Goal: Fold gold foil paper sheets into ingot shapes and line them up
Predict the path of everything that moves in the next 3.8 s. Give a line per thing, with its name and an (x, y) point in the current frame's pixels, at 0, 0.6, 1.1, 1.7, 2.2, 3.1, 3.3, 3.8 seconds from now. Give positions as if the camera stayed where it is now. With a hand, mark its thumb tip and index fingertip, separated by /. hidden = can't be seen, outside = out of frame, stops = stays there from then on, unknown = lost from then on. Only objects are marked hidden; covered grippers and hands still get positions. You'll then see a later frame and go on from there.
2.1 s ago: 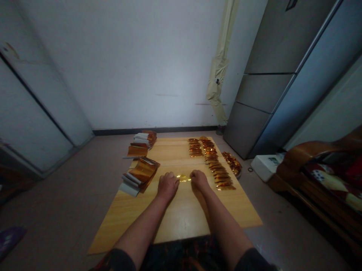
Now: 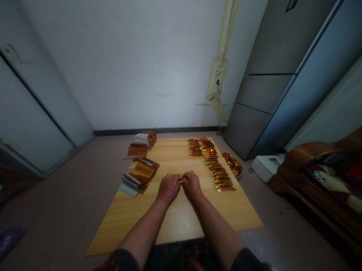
left hand: (180, 180)/(180, 177) (176, 181)/(180, 176) (173, 179)/(179, 178) stops

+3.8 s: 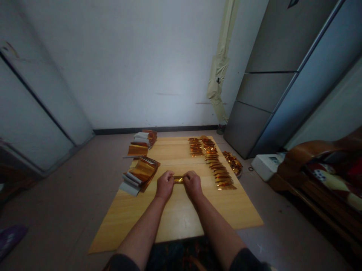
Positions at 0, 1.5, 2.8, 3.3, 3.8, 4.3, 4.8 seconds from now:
right hand: (186, 178)/(183, 179) (188, 179)/(187, 182) (187, 180)/(187, 183) (186, 178)/(187, 180) (183, 177)/(183, 178) (180, 178)/(179, 179) (177, 180)/(177, 181)

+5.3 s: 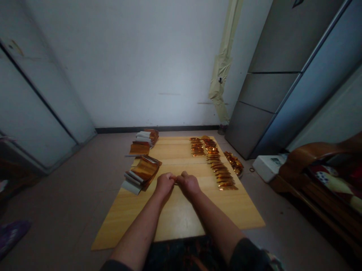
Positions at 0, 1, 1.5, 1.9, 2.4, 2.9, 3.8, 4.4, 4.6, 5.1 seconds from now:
gold foil paper sheet: (176, 180) (177, 181) (181, 179) (184, 178) (199, 159) stops
right hand: (177, 181)/(178, 182) (182, 179)/(182, 181) (188, 175)/(187, 176) (191, 175)/(190, 178) (207, 158)/(207, 160) (205, 156)/(204, 156) (200, 158)/(201, 156) (196, 159)/(200, 155) (193, 170)/(193, 168) (189, 175)/(191, 177)

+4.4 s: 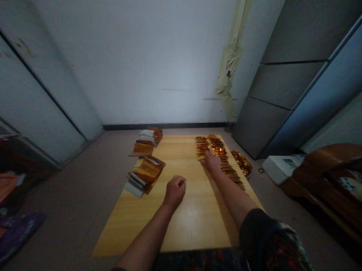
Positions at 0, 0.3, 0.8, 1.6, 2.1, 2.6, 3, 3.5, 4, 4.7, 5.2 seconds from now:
gold foil paper sheet: (149, 170) (149, 170) (149, 167) (146, 168) (146, 168) (147, 168) (170, 165) (187, 185) (189, 194) (189, 194) (185, 185)
left hand: (183, 183)/(186, 182) (183, 183)/(186, 183) (159, 177)/(153, 175) (153, 176)/(154, 177) (154, 174)/(154, 176) (154, 171)/(154, 173) (164, 167)/(165, 168) (182, 182)/(178, 171) (182, 184)/(188, 181) (187, 192)/(189, 184) (175, 182)/(181, 175)
right hand: (202, 159)/(206, 156) (198, 172)/(199, 169) (195, 177)/(196, 179) (195, 177)/(196, 179) (195, 177)/(195, 179) (194, 177)/(195, 179) (190, 180)/(191, 181) (194, 183)/(193, 173) (199, 196)/(194, 191) (197, 202)/(194, 202) (193, 177)/(193, 180)

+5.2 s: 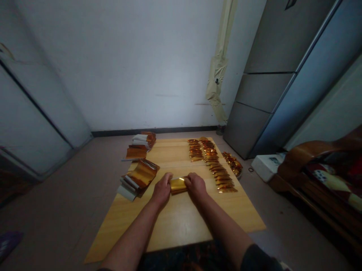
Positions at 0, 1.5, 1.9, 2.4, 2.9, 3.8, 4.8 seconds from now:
left hand: (170, 184)/(175, 177) (176, 186)/(179, 184) (178, 189)/(179, 184) (177, 191)/(178, 183) (170, 192)/(177, 182) (177, 194)/(178, 183) (177, 191)/(179, 183)
right hand: (187, 178)/(187, 181) (186, 179)/(186, 179) (187, 184)/(187, 183) (184, 190)/(186, 184) (194, 188)/(188, 186) (190, 188)/(189, 190) (187, 182)/(187, 183)

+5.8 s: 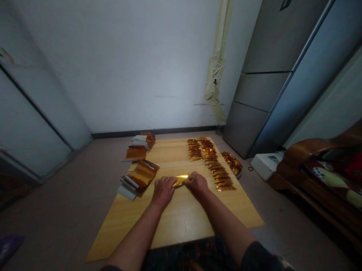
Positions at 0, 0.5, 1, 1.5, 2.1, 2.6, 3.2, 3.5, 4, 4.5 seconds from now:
left hand: (174, 186)/(178, 181) (174, 185)/(177, 184) (174, 179)/(171, 184) (173, 178)/(171, 182) (172, 178)/(171, 182) (172, 177)/(171, 181) (174, 178)/(173, 179) (174, 179)/(175, 181) (177, 181)/(174, 181) (172, 183)/(174, 181)

